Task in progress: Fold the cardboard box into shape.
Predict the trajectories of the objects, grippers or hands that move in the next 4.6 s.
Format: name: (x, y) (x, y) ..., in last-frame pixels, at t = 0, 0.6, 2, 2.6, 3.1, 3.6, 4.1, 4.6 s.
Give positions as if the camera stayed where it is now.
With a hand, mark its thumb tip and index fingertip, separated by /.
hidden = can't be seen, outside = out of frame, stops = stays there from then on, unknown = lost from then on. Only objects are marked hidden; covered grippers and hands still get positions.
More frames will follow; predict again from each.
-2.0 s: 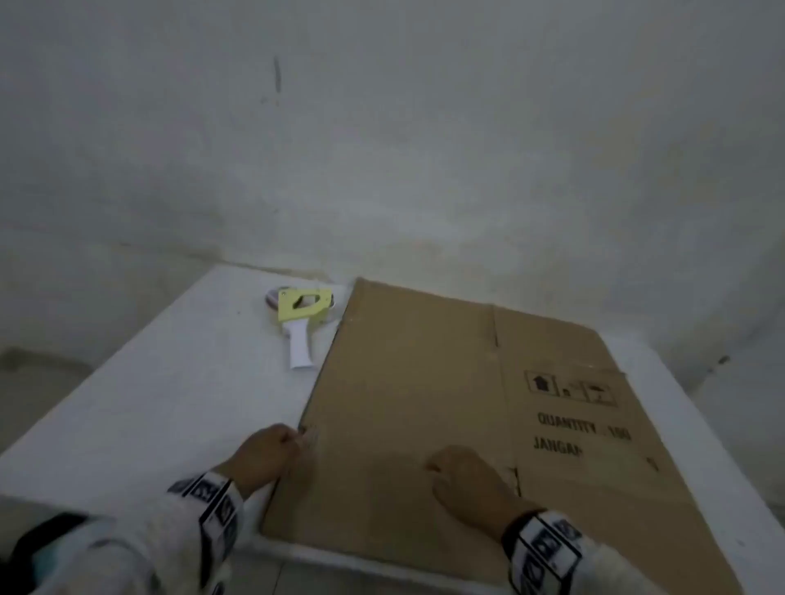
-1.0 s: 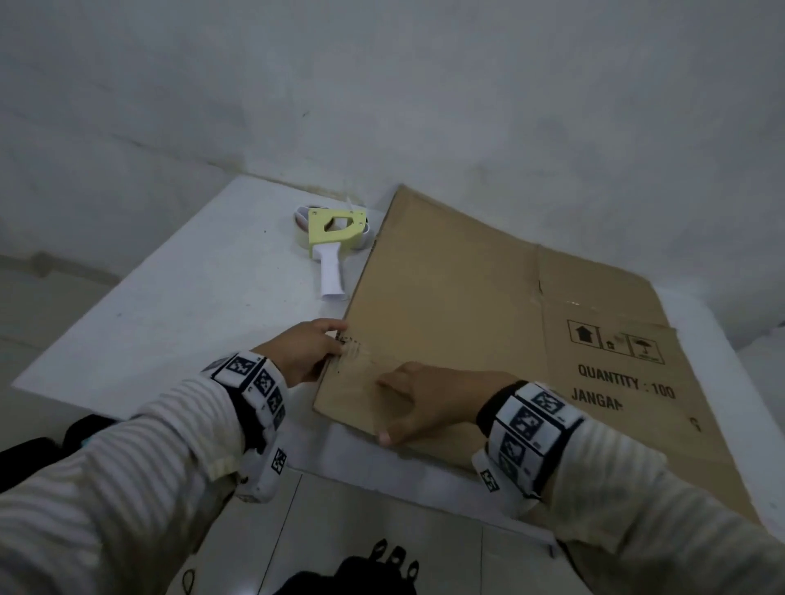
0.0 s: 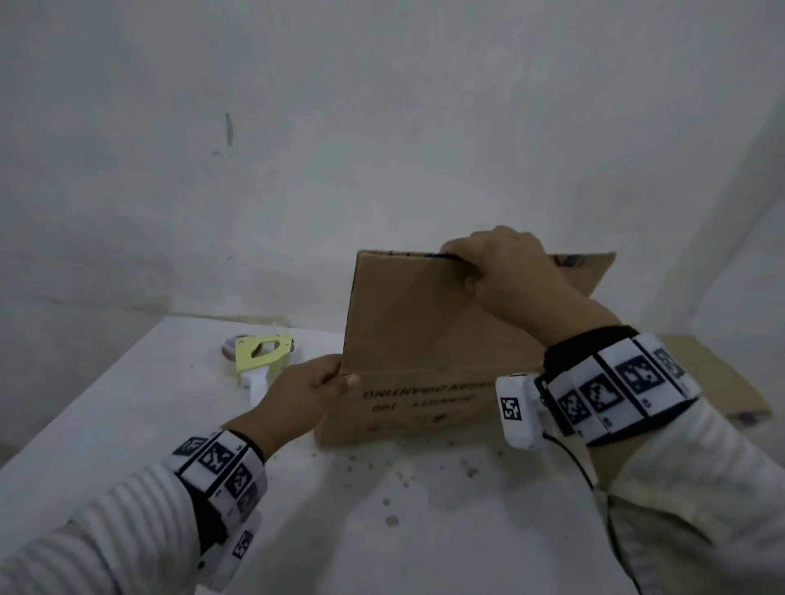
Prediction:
left hand: (360, 371)/(365, 369) (342, 342)/(351, 346) (415, 350)/(413, 308) (412, 347)/(405, 304) (524, 328)/(499, 298) (539, 336)/(521, 316) (537, 330)/(530, 335) (532, 344)/(535, 352)
right hand: (473, 267)/(435, 248) (456, 286)/(446, 271) (426, 354)/(418, 313) (543, 364)/(541, 334) (527, 375)/(527, 334) (586, 314)/(593, 289) (592, 305)/(592, 310) (627, 316)/(648, 332)

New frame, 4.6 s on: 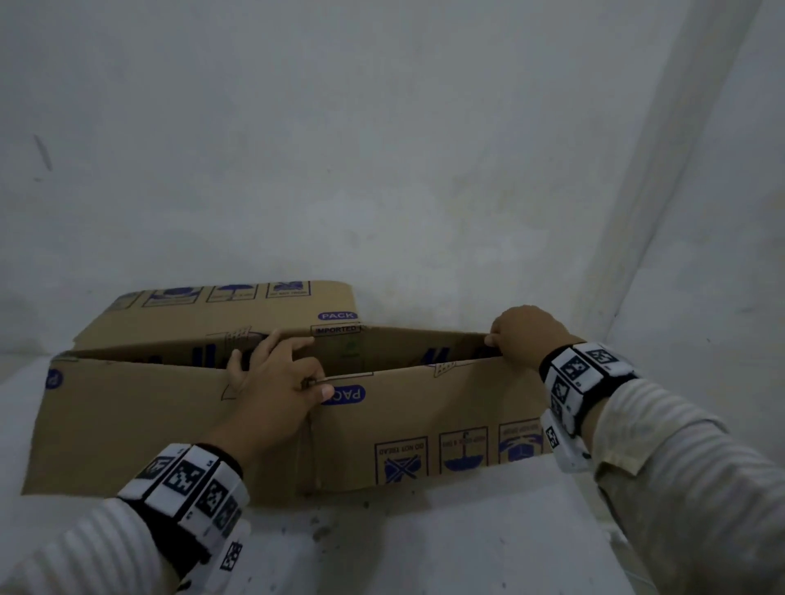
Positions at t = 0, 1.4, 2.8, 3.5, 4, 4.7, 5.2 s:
brown cardboard box: (307, 399) (266, 461) (281, 504) (243, 500) (259, 500) (298, 496) (292, 504)
left hand: (332, 383)/(327, 395) (167, 455)/(154, 455) (60, 532)/(65, 464) (75, 439)/(93, 382) (112, 457)/(144, 428) (335, 465)/(305, 408) (330, 478)/(298, 417)
right hand: (489, 334)/(515, 352) (491, 448)/(500, 472) (100, 504)/(149, 484) (100, 499)/(160, 489) (195, 470)/(222, 466) (474, 483)/(499, 490) (473, 495)/(488, 459)

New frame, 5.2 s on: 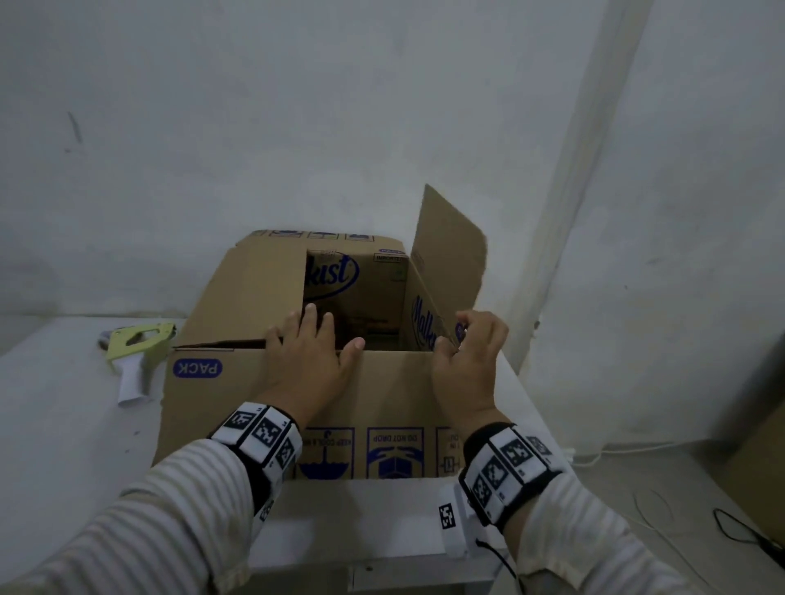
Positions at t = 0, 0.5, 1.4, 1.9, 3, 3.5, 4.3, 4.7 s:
brown cardboard box: (331, 356) (326, 356) (326, 357) (333, 355) (326, 353) (331, 345) (334, 336) (330, 360)
left hand: (356, 338)/(327, 311) (294, 364)/(284, 319) (154, 358)/(192, 330) (178, 316)/(183, 302) (228, 254)/(235, 252) (230, 247)/(231, 252) (212, 199)/(236, 210) (236, 270)/(246, 263)
right hand: (447, 343)/(456, 319) (384, 347)/(376, 339) (222, 364)/(259, 370) (281, 315)/(294, 253) (302, 296)/(318, 296) (302, 288)/(309, 280) (306, 218)/(309, 178) (311, 291)/(322, 282)

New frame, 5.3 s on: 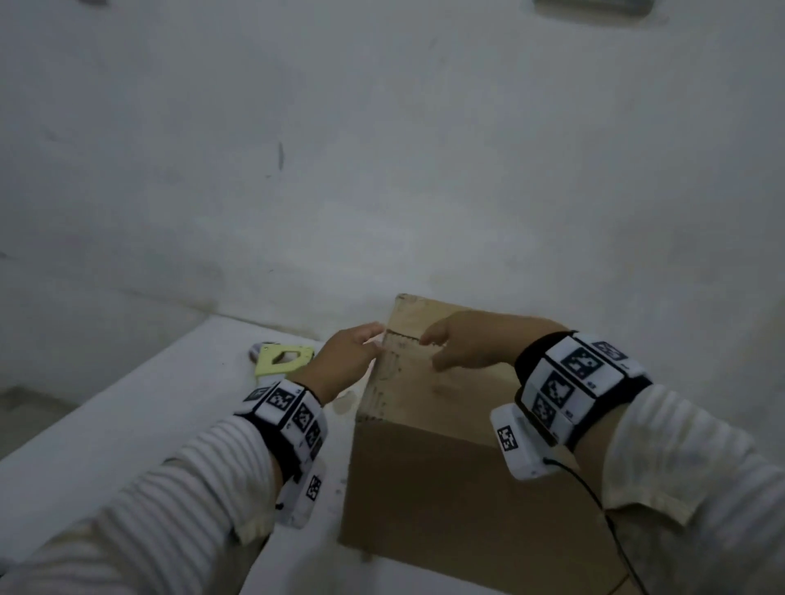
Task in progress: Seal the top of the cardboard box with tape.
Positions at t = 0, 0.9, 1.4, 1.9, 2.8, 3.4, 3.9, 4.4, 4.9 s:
brown cardboard box: (472, 442) (474, 414) stops
yellow and white tape dispenser: (281, 361) (276, 359) (286, 364) (267, 296) (379, 257) (399, 271) (408, 286) (427, 300) (426, 304)
left hand: (381, 339)/(386, 323) (210, 370)/(214, 368) (219, 377)/(227, 375) (249, 308)/(262, 326) (345, 289)/(358, 289) (363, 310)/(371, 305) (364, 326)/(354, 315) (361, 341)/(357, 334) (370, 354)/(363, 348)
right hand: (424, 362)/(417, 337) (253, 374)/(260, 375) (257, 384)/(268, 389) (264, 301)/(273, 303) (400, 281)/(407, 283) (438, 297)/(441, 302) (448, 307)/(450, 309) (476, 322)/(471, 320) (472, 326)/(466, 322)

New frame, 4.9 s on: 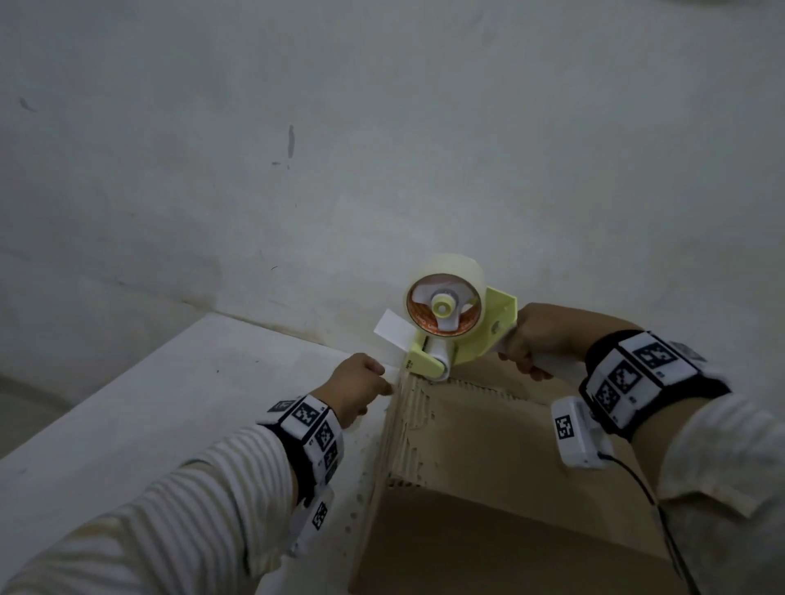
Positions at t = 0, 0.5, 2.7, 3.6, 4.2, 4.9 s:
brown cardboard box: (515, 485) (512, 498) (566, 500) (540, 489) (601, 517) (570, 505)
yellow and white tape dispenser: (456, 324) (467, 329) (545, 358) (683, 391) (689, 397) (781, 416)
left hand: (395, 384)/(387, 377) (412, 359)/(420, 362) (464, 414)/(439, 394) (472, 406)/(449, 365) (669, 467)/(600, 405) (653, 471)/(575, 416)
right hand: (521, 362)/(515, 358) (523, 376)/(519, 377) (621, 400)/(626, 393) (746, 448)/(766, 443) (739, 447)/(754, 446) outside

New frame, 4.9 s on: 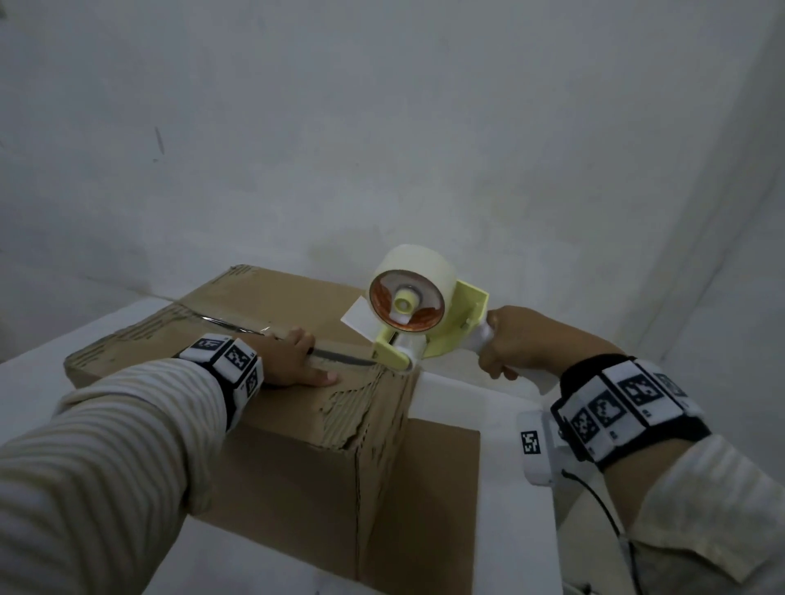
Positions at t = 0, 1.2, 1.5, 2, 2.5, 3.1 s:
brown cardboard box: (282, 411) (276, 403) (271, 403) (268, 405) (281, 394) (281, 394)
yellow and white tape dispenser: (424, 314) (451, 360) (434, 369) (473, 365) (437, 236) (369, 208)
left hand: (337, 376)/(312, 339) (368, 390)/(364, 339) (364, 398)/(371, 350) (372, 390)/(383, 377) (354, 257)/(353, 315) (340, 247)/(336, 249)
right hand: (490, 369)/(489, 360) (503, 426)/(514, 413) (476, 441)/(485, 435) (484, 441)/(494, 437) (438, 316)/(444, 316) (358, 277)/(364, 275)

